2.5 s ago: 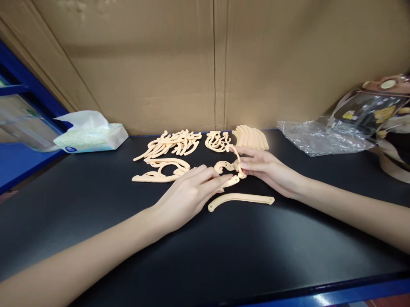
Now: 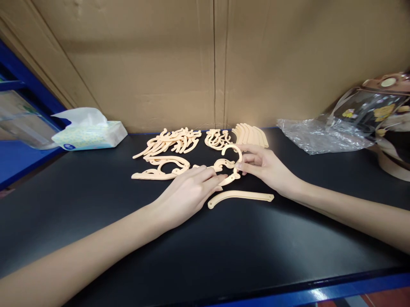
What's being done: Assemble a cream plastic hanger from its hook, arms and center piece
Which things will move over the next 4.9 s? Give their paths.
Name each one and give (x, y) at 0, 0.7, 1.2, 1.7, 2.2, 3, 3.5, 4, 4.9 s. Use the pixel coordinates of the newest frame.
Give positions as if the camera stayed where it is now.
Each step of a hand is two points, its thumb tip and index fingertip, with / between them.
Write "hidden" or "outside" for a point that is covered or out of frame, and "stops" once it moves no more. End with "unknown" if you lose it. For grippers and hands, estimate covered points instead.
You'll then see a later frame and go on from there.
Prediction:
cream plastic hanger hook: (240, 153) (241, 153) (241, 151) (218, 139) (212, 144) (217, 155) (220, 156) (220, 160) (223, 158)
cream plastic hanger arm: (225, 182) (224, 181) (214, 182) (198, 181) (207, 171) (188, 205) (188, 206) (185, 208) (189, 206)
cream plastic hanger arm: (241, 194) (241, 194) (241, 194) (241, 195) (226, 187) (238, 188) (230, 186) (231, 188) (229, 194)
left hand: (217, 185)/(227, 178) (222, 185)/(226, 177) (214, 185)/(223, 175) (208, 180)/(213, 167) (214, 166)/(211, 174) (217, 175)/(225, 174) (218, 176)/(226, 174) (219, 179)/(227, 179) (222, 183)/(227, 184)
right hand: (234, 165)/(231, 149) (233, 165)/(233, 151) (235, 161)/(240, 159) (228, 202)/(228, 193) (236, 184)/(230, 189) (229, 193)/(232, 191) (229, 191)/(225, 184) (229, 192)/(231, 187) (229, 199)/(234, 194)

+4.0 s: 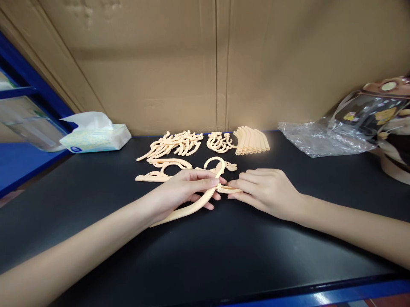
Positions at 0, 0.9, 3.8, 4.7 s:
cream plastic hanger hook: (222, 163) (225, 161) hidden (223, 153)
cream plastic hanger arm: (188, 210) (192, 208) hidden (207, 198)
cream plastic hanger arm: (233, 190) (231, 196) hidden (245, 179)
left hand: (222, 182)/(229, 182) (225, 185)/(229, 187) (280, 157)/(268, 169) (223, 187)/(216, 182)

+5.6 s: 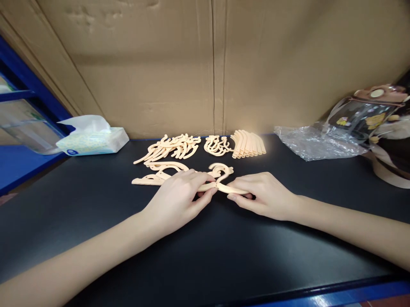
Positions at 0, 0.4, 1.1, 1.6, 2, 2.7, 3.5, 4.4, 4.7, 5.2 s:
cream plastic hanger hook: (225, 170) (229, 166) (220, 161) (218, 162) (223, 166) (223, 165) (223, 169) (234, 187) (235, 186) (235, 181)
cream plastic hanger arm: (204, 188) (205, 188) (200, 189) (200, 190) (203, 195) (205, 197) (223, 207) (236, 199) stops
cream plastic hanger arm: (237, 191) (236, 192) (234, 189) (242, 175) (233, 169) (229, 167) (227, 166) (234, 177) (234, 177) (230, 177)
left hand: (214, 189)/(216, 187) (213, 189)/(216, 188) (209, 188)/(206, 193) (208, 188)/(203, 193) (210, 193)/(209, 197) (211, 195)/(210, 199) (216, 211)/(222, 205) (216, 199)/(218, 198) (216, 204)/(220, 201) (204, 177)/(204, 175)
right hand: (232, 196)/(241, 202) (237, 195)/(237, 201) (234, 194)/(227, 187) (235, 192)/(222, 185) (232, 194)/(221, 184) (231, 194)/(218, 181) (233, 184)/(236, 187) (244, 178)/(237, 178) (246, 176)/(237, 178) (231, 202)/(236, 195)

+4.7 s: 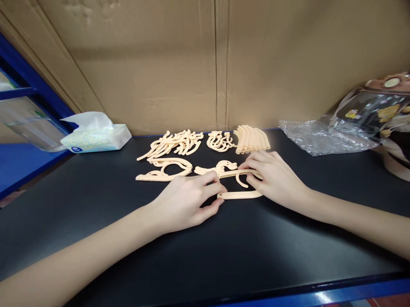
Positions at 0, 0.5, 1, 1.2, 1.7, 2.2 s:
cream plastic hanger hook: (240, 182) (240, 177) (238, 177) (254, 167) (283, 158) (269, 168)
cream plastic hanger arm: (243, 195) (244, 195) (233, 197) (234, 199) (236, 199) (246, 261)
cream plastic hanger arm: (238, 172) (234, 172) (240, 170) (253, 165) (334, 193) (322, 201)
cream plastic notched clip piece: (218, 167) (218, 167) (216, 171) (217, 169) (217, 176) (218, 177)
left hand: (221, 199)/(224, 196) (208, 172)/(207, 171) (207, 172)/(204, 175) (205, 173)/(204, 176) (205, 175)/(204, 178) (213, 177)/(219, 161)
right hand: (250, 172)/(241, 173) (236, 197)/(241, 191) (239, 202)/(244, 203) (239, 204)/(242, 202) (238, 203)/(246, 201) (248, 274)/(236, 244)

